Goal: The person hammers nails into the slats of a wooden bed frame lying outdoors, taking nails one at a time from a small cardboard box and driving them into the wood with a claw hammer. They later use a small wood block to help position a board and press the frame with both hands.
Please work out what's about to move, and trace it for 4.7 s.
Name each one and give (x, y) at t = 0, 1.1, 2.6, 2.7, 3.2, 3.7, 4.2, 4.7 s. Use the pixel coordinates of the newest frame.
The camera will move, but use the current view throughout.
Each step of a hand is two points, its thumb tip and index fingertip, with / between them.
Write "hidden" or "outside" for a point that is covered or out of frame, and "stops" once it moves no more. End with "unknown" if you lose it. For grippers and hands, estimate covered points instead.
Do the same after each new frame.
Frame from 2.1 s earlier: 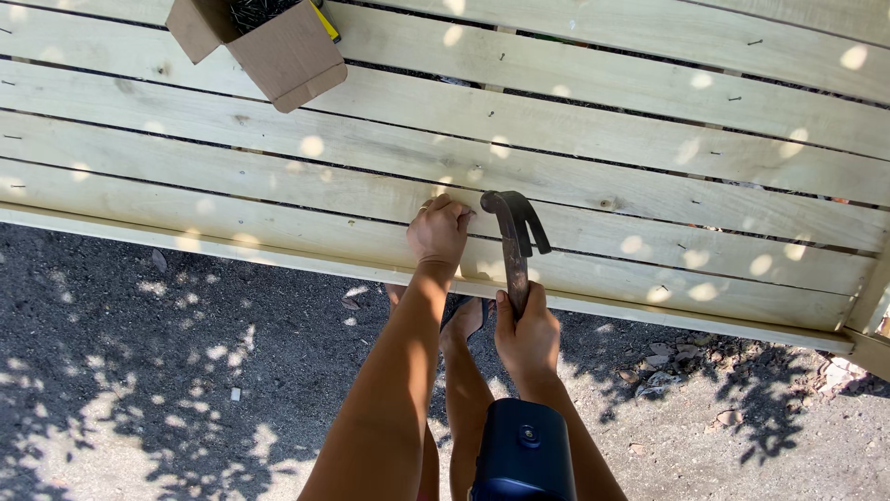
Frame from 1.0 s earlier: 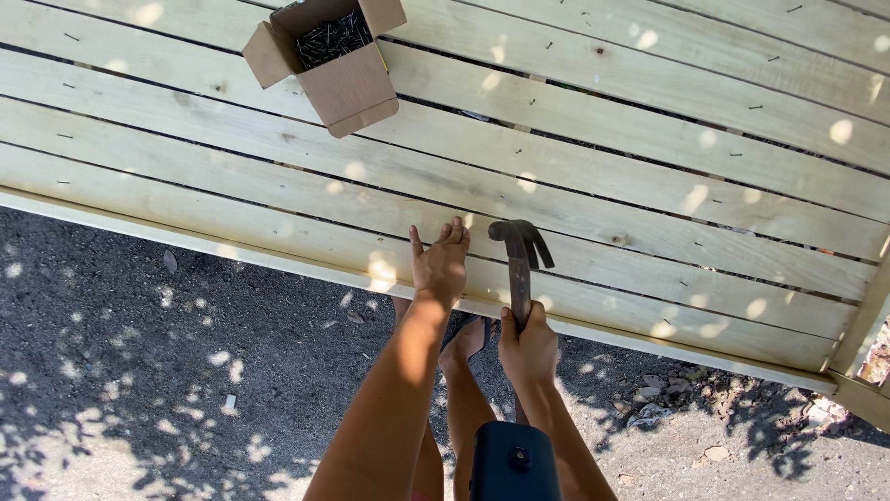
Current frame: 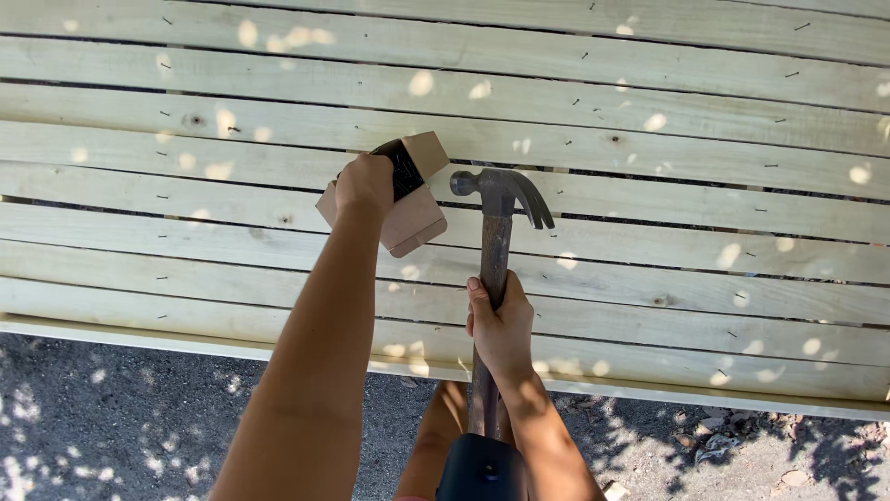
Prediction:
claw hammer with wooden handle: (494, 264) (593, 305) (606, 394) (607, 395) (604, 395) (605, 396) (601, 405) (592, 406)
small metal nail: hidden (489, 284) (528, 352) (529, 353) (531, 354) (537, 355) stops
left hand: (373, 180)/(379, 180) (494, 284)/(490, 264) (525, 345)/(520, 346) (525, 346)/(520, 346) (527, 347)/(522, 348) (533, 348)/(528, 350) stops
right hand: (472, 279)/(477, 290) (566, 317)/(576, 319) (587, 414)/(595, 413) (589, 415)/(596, 416) (587, 416)/(595, 417) (589, 420)/(597, 423) (590, 431)/(603, 435) (583, 433)/(593, 429)

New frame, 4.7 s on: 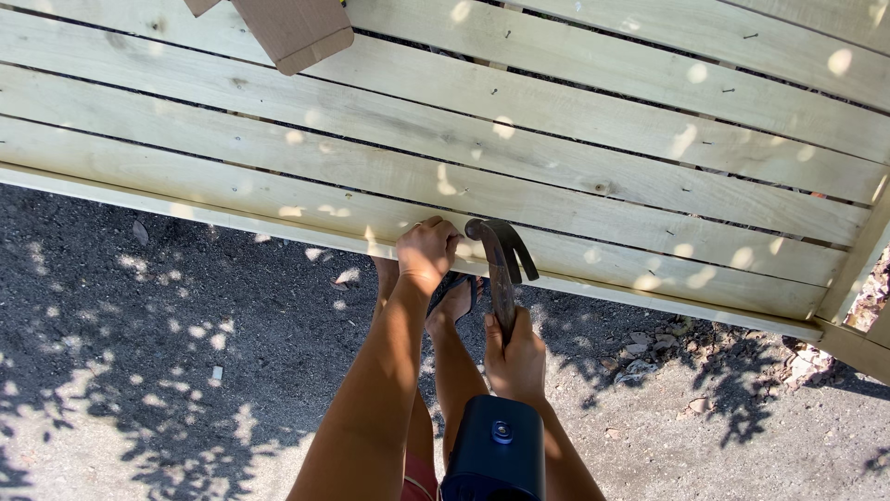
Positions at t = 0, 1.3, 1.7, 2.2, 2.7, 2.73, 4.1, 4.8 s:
claw hammer with wooden handle: (503, 292) (494, 288) (498, 289) (490, 285) (481, 286) (483, 284) (734, 404) (54, 31)
small metal nail: (460, 239) (440, 239) (440, 239) (440, 239) (440, 239) (440, 239) hidden hidden
left hand: (456, 238)/(453, 237) (416, 260)/(429, 228) (419, 252)/(431, 225) (418, 249)/(431, 221) (415, 265)/(427, 218) (412, 268)/(425, 219) (632, 290)/(565, 200) outside/(224, 36)
right hand: (488, 317)/(501, 317) (478, 316)/(492, 313) (481, 312)/(497, 310) (479, 312)/(494, 319) (468, 298)/(486, 298) (473, 296)/(490, 298) (656, 465)/(659, 400) outside

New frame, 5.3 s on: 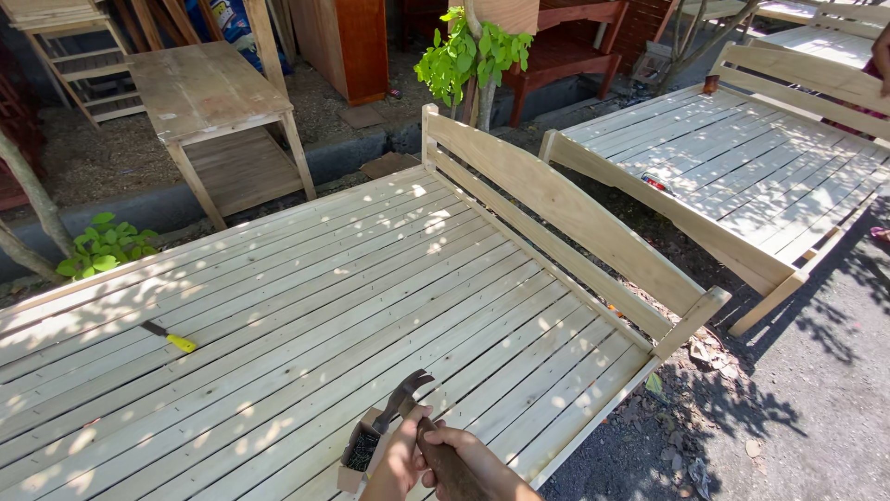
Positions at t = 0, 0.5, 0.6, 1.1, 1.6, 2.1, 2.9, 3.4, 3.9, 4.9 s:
claw hammer with wooden handle: (431, 445) (453, 414) (455, 411) (448, 419) (429, 427) (426, 416) (416, 420) (438, 408) (428, 399) (441, 385)
left hand: (427, 408)/(437, 428) (467, 401)/(463, 415) (458, 393)/(464, 409) (387, 386)/(404, 398) (367, 370)/(384, 381) (370, 375)/(371, 374) (357, 382)/(364, 385) (368, 365)/(371, 361) (391, 386)/(401, 386) (316, 412)/(342, 410)
right hand: (428, 433)/(422, 457) (454, 425)/(447, 428) (449, 434)/(445, 421) (441, 448)/(444, 431) (437, 466)/(431, 441) (433, 452)/(430, 440) (426, 444)/(418, 437) (419, 425)/(415, 411) (416, 405)/(416, 405) (429, 383)/(430, 384)

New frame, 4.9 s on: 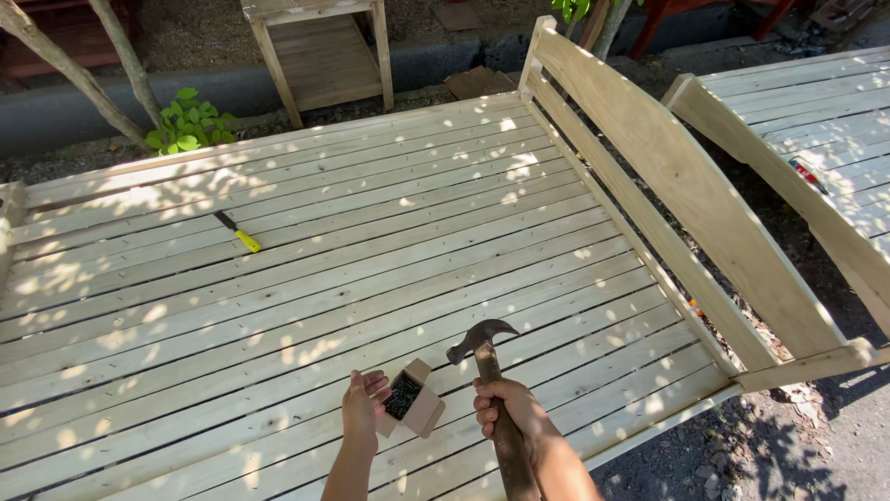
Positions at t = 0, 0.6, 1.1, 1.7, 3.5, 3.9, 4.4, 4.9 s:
claw hammer with wooden handle: (495, 397) (480, 399) (464, 405) (437, 376) (388, 375) (361, 378) (365, 393) (380, 399)
small metal nail: hidden hidden hidden hidden hidden (341, 408) (339, 395) (324, 377)
left hand: (356, 371)/(382, 374) (407, 415)/(406, 410) (401, 400)/(401, 397) (401, 395)/(398, 396) (364, 380)/(362, 390) (343, 411)/(333, 419) (341, 402)/(336, 399) (329, 383)/(334, 370)
right hand: (482, 390)/(482, 391) (463, 375)/(464, 384) (445, 384)/(447, 394) (419, 393)/(422, 396) (357, 380)/(366, 389) (335, 391)/(344, 395) (338, 396)/(348, 378) (350, 397)/(361, 393)

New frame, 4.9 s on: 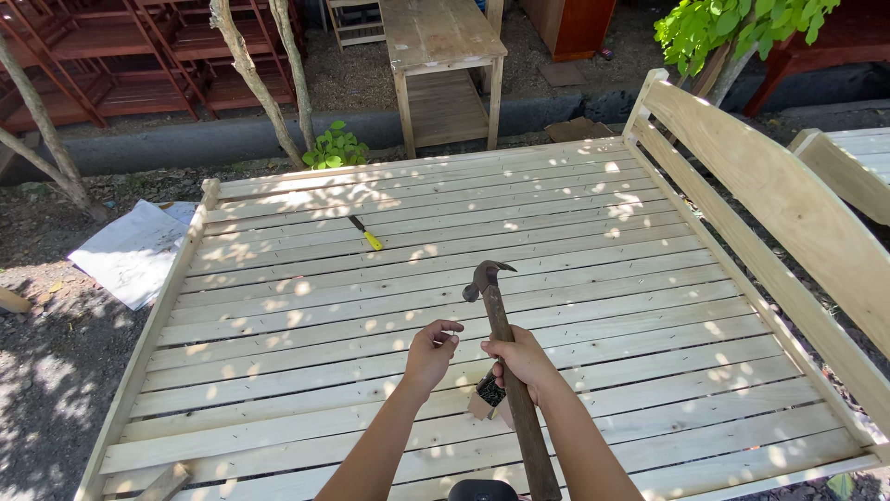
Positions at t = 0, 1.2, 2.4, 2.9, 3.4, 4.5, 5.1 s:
claw hammer with wooden handle: (506, 351) (482, 361) (501, 316) (497, 316) (498, 320) (499, 312) (454, 389)
small metal nail: (453, 334) (437, 324) (435, 288) (439, 282) (440, 290) (471, 313) (431, 390)
left hand: (458, 339)/(462, 330) (435, 327)/(440, 321) (438, 284)/(434, 286) (440, 285)/(442, 282) (446, 286)/(445, 286) (474, 320)/(463, 288) (435, 397)/(431, 366)
right hand: (482, 343)/(489, 344) (461, 356)/(465, 354) (477, 304)/(485, 304) (473, 307)/(481, 308) (474, 310)/(482, 310) (471, 304)/(477, 296) (432, 383)/(439, 380)

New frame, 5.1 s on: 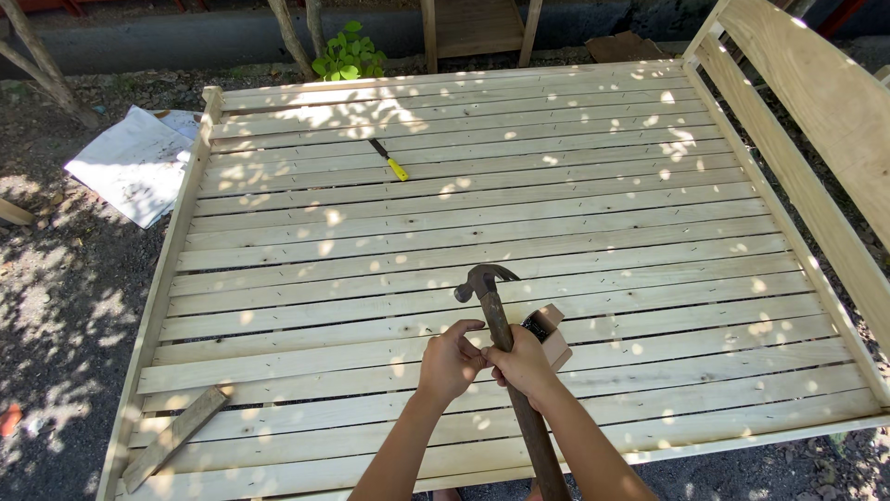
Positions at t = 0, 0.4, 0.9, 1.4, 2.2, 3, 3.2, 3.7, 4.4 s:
claw hammer with wooden handle: (508, 355) (493, 383) (472, 410) (507, 446) (625, 425) (640, 400) (641, 395) (643, 384) (593, 333)
small metal nail: (483, 354) (472, 391) (453, 409) (457, 419) (563, 400) (557, 349) (556, 349) (546, 334) (509, 327)
left hand: (486, 360)/(482, 328) (477, 400)/(468, 383) (454, 420)/(453, 398) (458, 422)/(458, 417) (567, 402)/(565, 397) (562, 346)/(559, 347) (560, 343)/(555, 343) (549, 325)/(542, 327) (511, 320)/(507, 315)
right hand: (485, 348)/(492, 344) (476, 389)/(480, 382) (454, 409)/(459, 405) (485, 432)/(496, 442) (607, 399)/(613, 409) (622, 376)/(627, 384) (621, 373)/(627, 381) (623, 368)/(632, 377) (578, 339)/(588, 347)

